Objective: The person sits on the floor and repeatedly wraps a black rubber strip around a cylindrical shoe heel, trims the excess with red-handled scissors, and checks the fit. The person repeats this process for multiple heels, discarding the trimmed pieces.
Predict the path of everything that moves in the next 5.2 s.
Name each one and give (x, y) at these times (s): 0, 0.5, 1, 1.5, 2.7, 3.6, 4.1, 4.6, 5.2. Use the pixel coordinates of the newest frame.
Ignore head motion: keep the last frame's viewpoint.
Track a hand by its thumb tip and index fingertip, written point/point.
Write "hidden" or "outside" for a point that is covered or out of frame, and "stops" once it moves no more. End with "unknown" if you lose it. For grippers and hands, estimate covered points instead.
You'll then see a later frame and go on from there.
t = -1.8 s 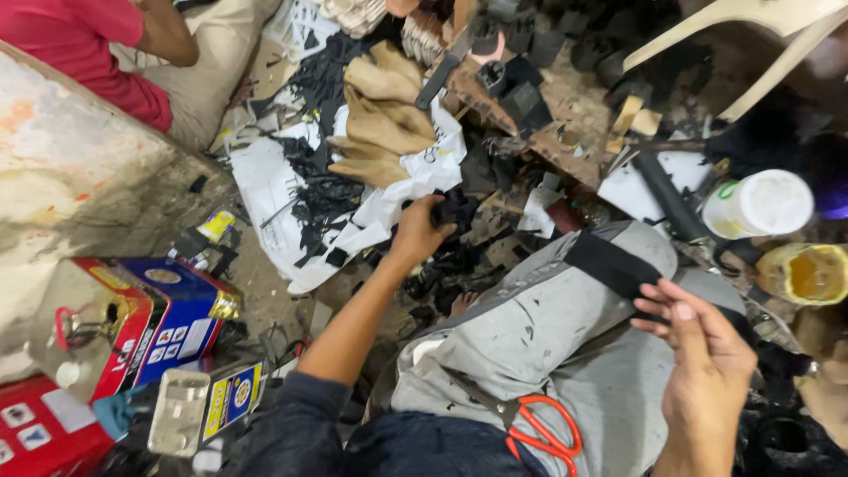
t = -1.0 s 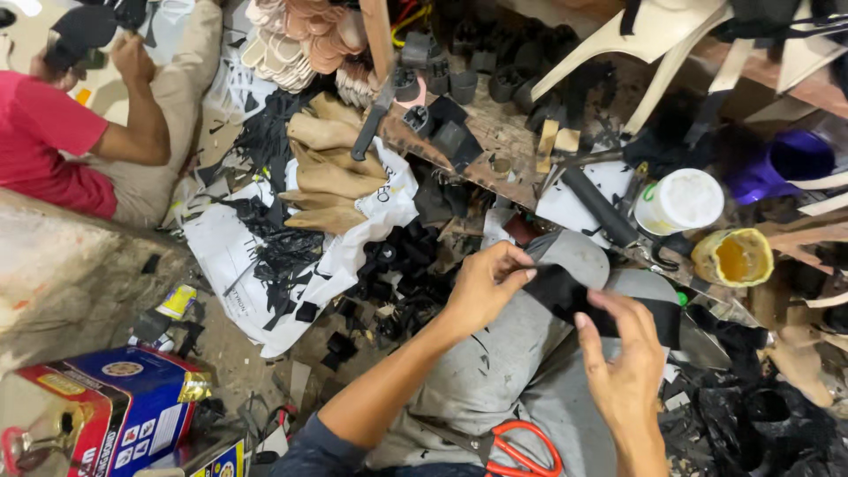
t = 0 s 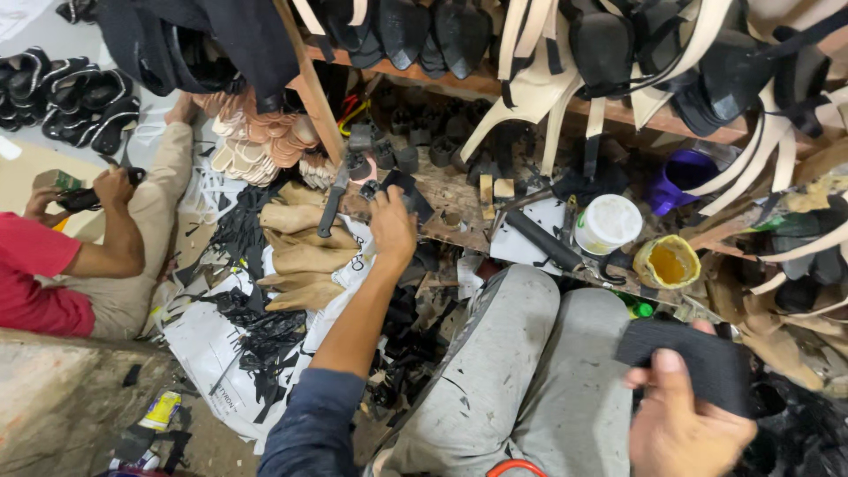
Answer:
black rubber strip: (686, 360) (663, 352) (642, 340) (632, 345) (643, 346) (643, 318) (630, 319) (620, 316) (606, 312)
dark cylindrical shoe heel: (404, 193) (422, 202) (426, 201) (436, 217) (450, 228) (554, 311) (540, 303) (538, 302) (531, 301)
left hand: (416, 216)/(401, 189) (427, 209)/(411, 188) (437, 210)/(415, 177) (441, 226)/(425, 196) (452, 233)/(454, 207) (550, 316)/(553, 262) (534, 312)/(535, 266) (536, 319)/(534, 271) (532, 313)/(529, 266)
right hand: (668, 356)/(686, 333) (637, 348)/(639, 346) (620, 340)/(624, 334) (611, 343)/(612, 340) (622, 347)/(621, 346) (616, 328)/(625, 310) (597, 319)/(607, 302) (585, 317)/(599, 299) (582, 315)/(592, 296)

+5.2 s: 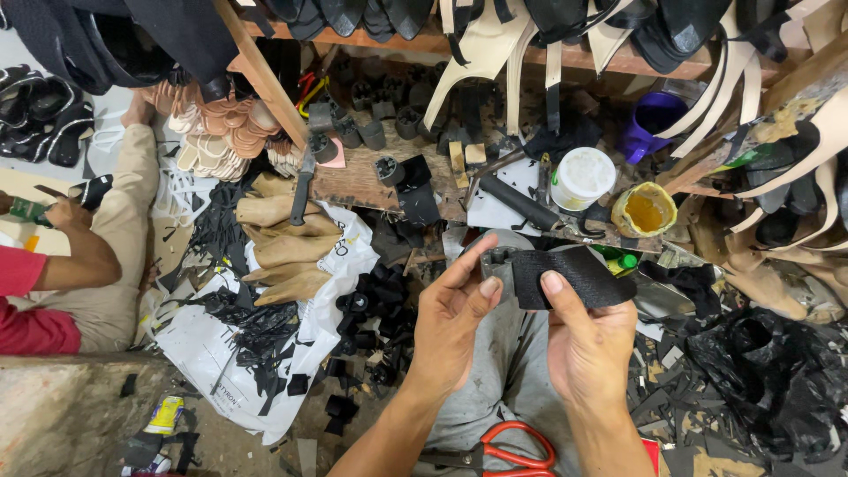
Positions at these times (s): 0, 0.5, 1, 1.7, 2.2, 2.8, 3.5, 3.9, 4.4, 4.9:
black rubber strip: (574, 276) (571, 275) (568, 273) (549, 272) (558, 282) (577, 310) (561, 288) (597, 329) (579, 293) (570, 305)
dark cylindrical shoe heel: (500, 273) (498, 273) (495, 270) (484, 272) (498, 291) (489, 273) (502, 295) (491, 287) (500, 313) (492, 298)
left hand: (499, 284)/(494, 238) (492, 284)/(495, 242) (497, 283)/(494, 235) (494, 280)/(469, 231) (488, 287)/(507, 265) (492, 287)/(486, 246) (510, 312)/(492, 234) (507, 313)/(479, 241) (500, 335)/(507, 279) (511, 329)/(491, 263)
right hand: (550, 281)/(558, 261) (546, 280)/(552, 262) (539, 279)/(554, 256) (537, 277)/(533, 248) (538, 272)/(547, 267) (532, 289)/(543, 282) (535, 282)/(548, 276) (549, 310)/(568, 306) (536, 293)/(555, 285) (527, 301)/(546, 284)

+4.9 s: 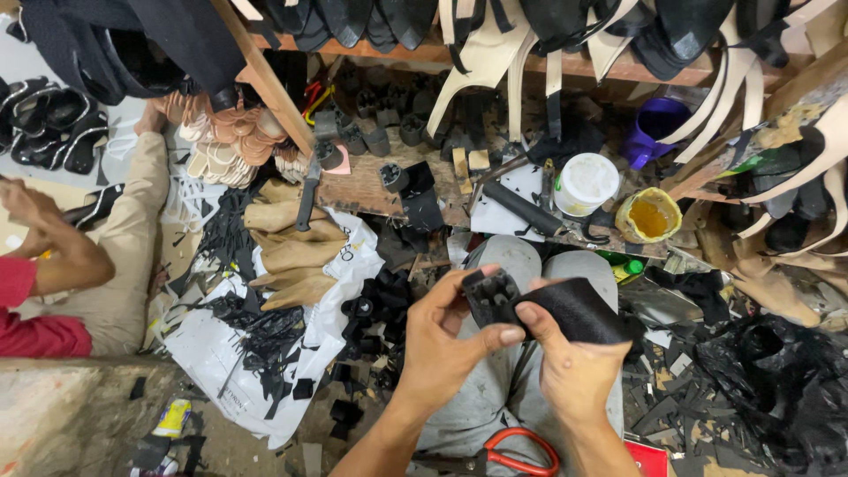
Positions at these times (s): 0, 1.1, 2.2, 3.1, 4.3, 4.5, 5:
black rubber strip: (575, 309) (581, 314) (576, 323) (568, 343) (565, 324) (556, 333) (562, 300)
left hand: (516, 333)/(494, 268) (499, 318)/(491, 257) (509, 323)/(493, 259) (488, 307)/(492, 267) (505, 318)/(490, 275) (478, 298)/(492, 275) (496, 299)/(489, 251)
right hand: (532, 306)/(551, 288) (530, 301)/(543, 295) (526, 298)/(534, 298) (522, 316)/(538, 311) (523, 298)/(530, 297) (510, 308)/(520, 302) (530, 280)/(534, 268)

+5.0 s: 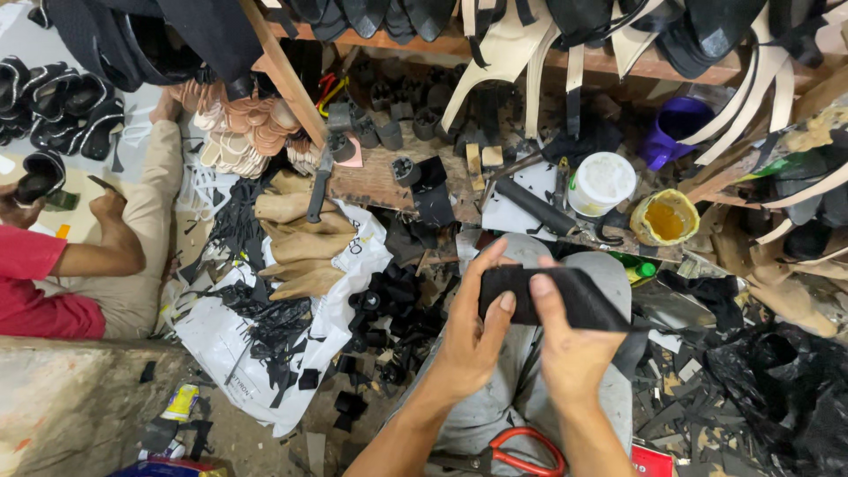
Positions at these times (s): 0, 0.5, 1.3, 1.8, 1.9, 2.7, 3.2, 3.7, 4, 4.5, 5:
black rubber strip: (578, 299) (557, 268) (568, 311) (575, 311) (582, 311) (577, 315) (564, 282) stops
dark cylindrical shoe heel: (507, 294) (482, 255) (520, 341) (512, 321) (519, 321) (521, 338) (502, 344) (496, 314) (519, 319) (514, 303) (450, 263)
red-handled scissors: (506, 456) (513, 455) (674, 295) (621, 424) (623, 418) (605, 403) (588, 397) (535, 467) (535, 467) (535, 467) (524, 464)
left hand: (507, 296)/(501, 247) (457, 245)/(482, 220) (510, 373)/(526, 325) (510, 356)/(520, 308) (520, 361)/(527, 313) (523, 379)/(540, 321) (496, 381)/(515, 324) (494, 338)/(502, 284) (515, 330)/(529, 295) (488, 299)/(513, 275) (425, 256)/(443, 236)
right hand: (543, 278)/(547, 266) (545, 465)/(533, 449) (597, 333)/(615, 329) outside/(644, 411) (629, 465)/(647, 395) (607, 456)/(632, 399) (586, 443)/(600, 397) (552, 370)/(559, 310) (525, 327)/(519, 284) (574, 304)/(549, 276) (545, 457)/(546, 450)

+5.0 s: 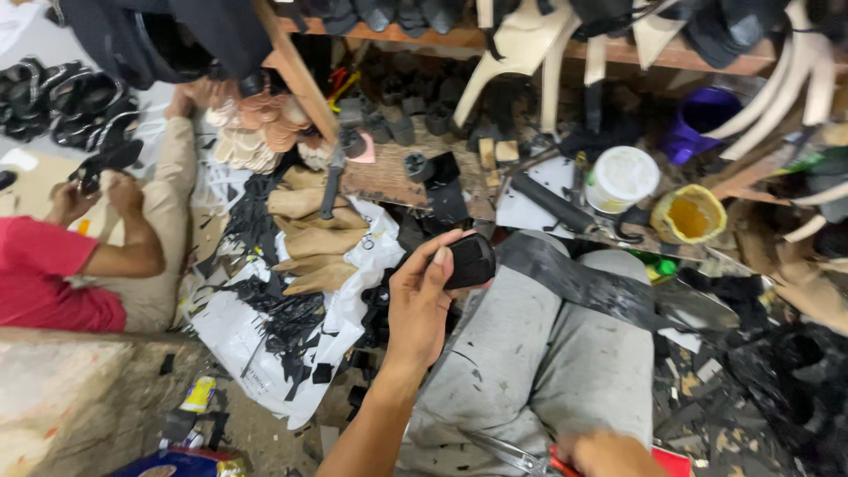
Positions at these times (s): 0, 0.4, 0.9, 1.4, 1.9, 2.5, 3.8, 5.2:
dark cylindrical shoe heel: (466, 261) (455, 245) (489, 266) (484, 261) (484, 263) (529, 314) (477, 272) (467, 275)
red-handled scissors: (541, 462) (603, 403) (553, 342) (563, 352) (556, 349) (667, 296) (542, 344) (552, 348)
left hand: (441, 254)/(460, 234) (438, 251)/(443, 216) (493, 284)/(476, 240) (480, 275)/(477, 230) (496, 290)/(469, 234) (524, 345)/(520, 282) (497, 294)/(462, 263) (484, 305)/(446, 262)
right hand: (562, 456)/(562, 449) (582, 431)/(593, 421) (515, 364)/(567, 314) (533, 375)/(570, 343) (543, 375)/(564, 368) (571, 326)/(596, 308) (514, 373)/(555, 335) (532, 384)/(557, 347)

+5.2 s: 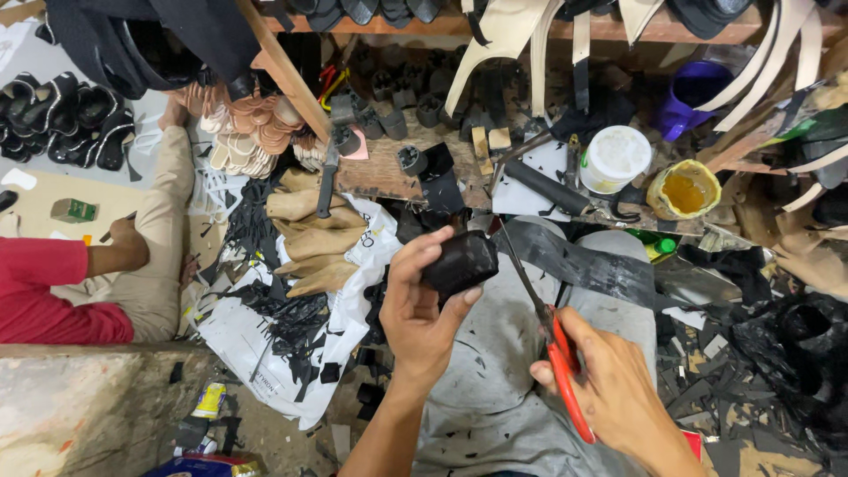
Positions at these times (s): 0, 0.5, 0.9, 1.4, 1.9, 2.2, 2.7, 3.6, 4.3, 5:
dark cylindrical shoe heel: (461, 262) (470, 271) (450, 273) (535, 315) (531, 303) (538, 305) (532, 284) (535, 280) (563, 290) (552, 269)
red-handled scissors: (551, 331) (553, 338) (512, 429) (527, 438) stops
left hand: (479, 292)/(439, 251) (488, 301)/(452, 261) (478, 301)/(441, 240) (538, 346)/(532, 285) (539, 331)/(524, 283) (552, 333)/(521, 274) (553, 314)/(513, 270) (547, 306)/(530, 251) (569, 328)/(557, 250) (572, 307)/(543, 239)
right hand: (532, 368)/(556, 330) (531, 361)/(568, 358) (528, 442)/(525, 407) (570, 293)/(524, 255) (557, 296)/(529, 255) (560, 289)/(530, 262) (561, 277)/(528, 249) (568, 263)/(534, 237) (593, 265)/(549, 258) (607, 295)/(575, 226)

